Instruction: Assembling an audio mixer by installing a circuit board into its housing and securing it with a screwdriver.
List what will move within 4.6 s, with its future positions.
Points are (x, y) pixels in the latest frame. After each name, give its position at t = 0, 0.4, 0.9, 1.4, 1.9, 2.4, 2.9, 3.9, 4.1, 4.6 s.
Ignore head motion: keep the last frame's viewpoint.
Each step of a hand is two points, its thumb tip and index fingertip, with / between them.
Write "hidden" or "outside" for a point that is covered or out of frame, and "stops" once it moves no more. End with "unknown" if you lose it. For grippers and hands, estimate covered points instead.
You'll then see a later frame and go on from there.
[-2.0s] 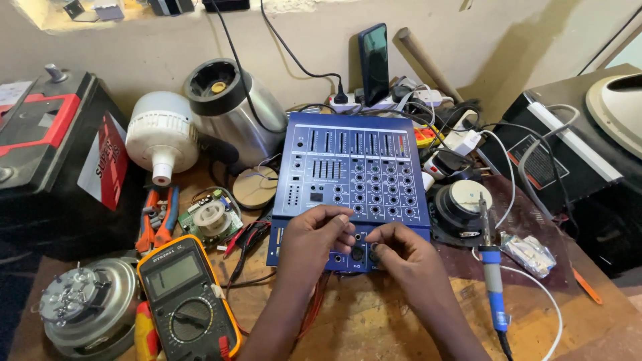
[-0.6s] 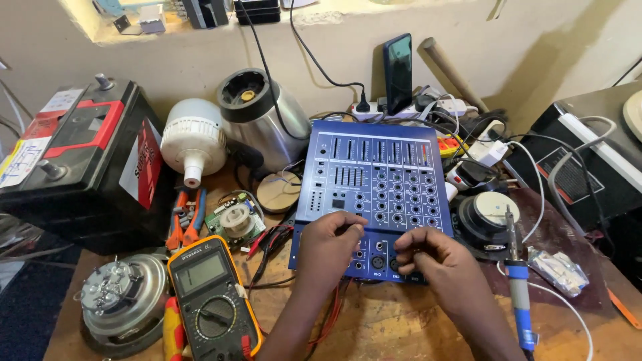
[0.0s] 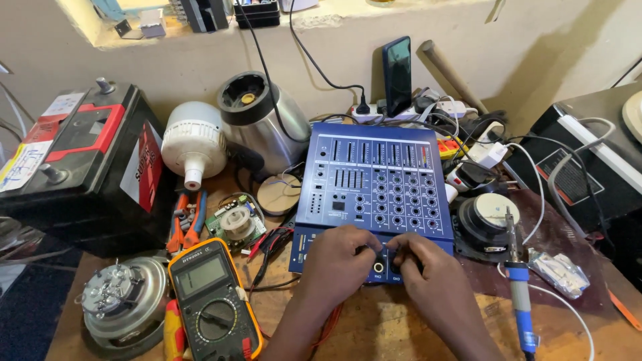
small silver jack nut: (378, 268) (377, 268) hidden hidden hidden (378, 247) (378, 247) hidden hidden (378, 247)
left hand: (366, 250)/(380, 250) (359, 244)/(374, 244) stops
right hand: (408, 260)/(388, 254) (379, 276)/(376, 264) (382, 275)/(382, 274) (398, 261)/(391, 258) (379, 246)/(376, 241) (407, 251)/(396, 238) (392, 248)/(389, 241) (379, 251)/(374, 241) (381, 252)/(374, 236) (387, 253)/(378, 243)

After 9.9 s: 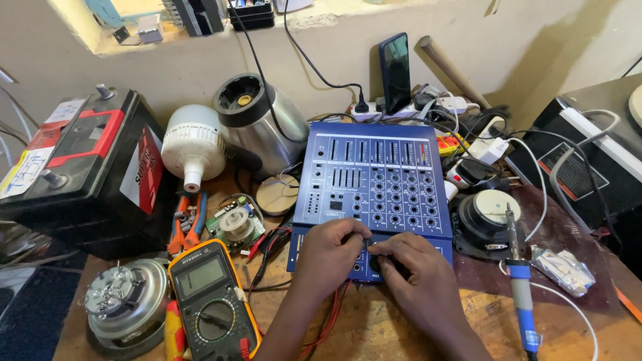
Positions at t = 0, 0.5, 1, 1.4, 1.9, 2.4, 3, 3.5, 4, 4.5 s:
left hand: (356, 238)/(372, 239) (357, 238)/(372, 238) (349, 235)/(365, 231) (375, 250)/(388, 241) (291, 236)/(304, 229) (68, 309)/(72, 287) (86, 293)/(95, 288) (99, 290)/(112, 280) (95, 279)/(104, 271) (128, 253)/(127, 238)
right hand: (383, 259)/(370, 252) (388, 257)/(379, 251) (400, 253)/(396, 249) (385, 258)/(382, 251) (408, 246)/(411, 247) (406, 247)/(400, 246) (405, 249)/(397, 247) (405, 250)/(397, 249) (403, 250)/(395, 251) (402, 254)/(392, 253)

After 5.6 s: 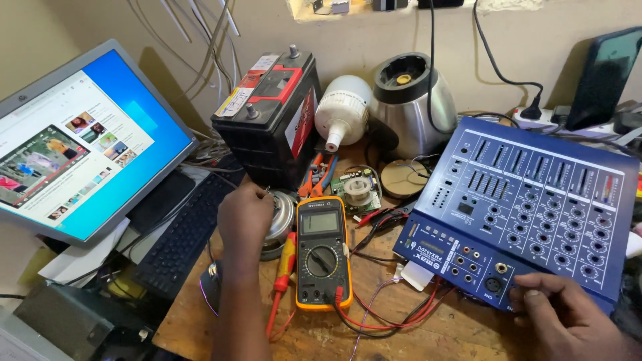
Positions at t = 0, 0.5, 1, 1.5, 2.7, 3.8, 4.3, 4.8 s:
left hand: (267, 198)/(269, 201) (262, 196)/(264, 200) (257, 185)/(263, 189) (262, 187)/(272, 191) (251, 180)/(246, 190) (500, 319)/(481, 336) (318, 194)/(323, 184) (255, 205)/(257, 201)
right hand: (529, 285)/(518, 281) (529, 285)/(517, 283) (531, 288)/(518, 283) (529, 290)/(516, 285) (529, 291)/(518, 281) (494, 288)/(467, 268) (448, 284)/(431, 296) (439, 288)/(425, 302)

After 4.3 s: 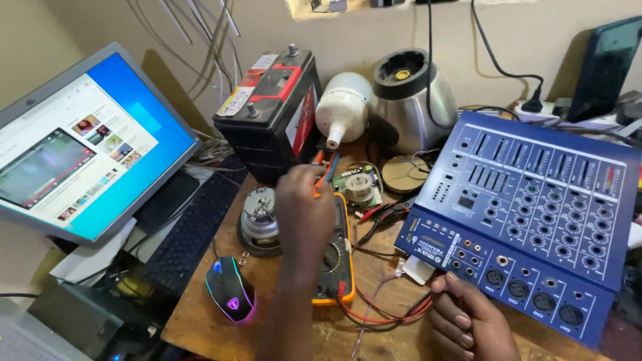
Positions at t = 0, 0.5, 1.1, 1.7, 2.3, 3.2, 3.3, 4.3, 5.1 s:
handful of silver nuts and washers: hidden hidden hidden (443, 319) (442, 322) (419, 303) (419, 302) (420, 304) (429, 298)
left hand: (321, 188)/(326, 177) (260, 200)/(262, 196) (272, 187)/(275, 188) (403, 246)/(412, 242) (273, 183)/(279, 187) (298, 214)/(303, 214) (270, 213)/(275, 212) (267, 209)/(265, 207) (302, 213)/(307, 206)
right hand: (451, 274)/(435, 286) (442, 278)/(429, 292) (442, 280)/(424, 295) (439, 281)/(421, 295) (435, 281)/(416, 302) (413, 259)/(397, 278) (413, 259)/(397, 278) (414, 260)/(398, 281) (425, 260)/(410, 278)

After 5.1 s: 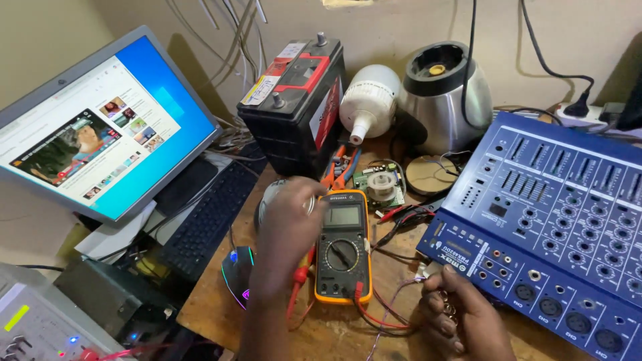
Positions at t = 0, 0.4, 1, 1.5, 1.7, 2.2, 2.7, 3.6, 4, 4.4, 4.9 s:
handful of silver nuts and washers: (447, 306) (445, 306) (443, 304) (478, 300) (494, 299) (539, 294) (529, 271) (543, 288) (545, 285) stops
left hand: (321, 209)/(327, 202) (275, 218)/(274, 203) (282, 210)/(280, 200) (528, 279)/(540, 301) (554, 291)/(584, 312) (540, 244)/(581, 251) (544, 234)/(594, 242) (562, 250)/(616, 261) (559, 244)/(616, 253) (558, 242)/(618, 252) (558, 239)/(620, 252)
right hand: (446, 266)/(428, 283) (441, 266)/(424, 286) (439, 264)/(422, 284) (569, 279)/(533, 290) (564, 306)/(526, 302) (616, 277)/(593, 262) (541, 291)/(546, 278) (595, 296)/(584, 287) (565, 301)/(563, 293) (548, 300)/(542, 285) (548, 297)/(552, 302)

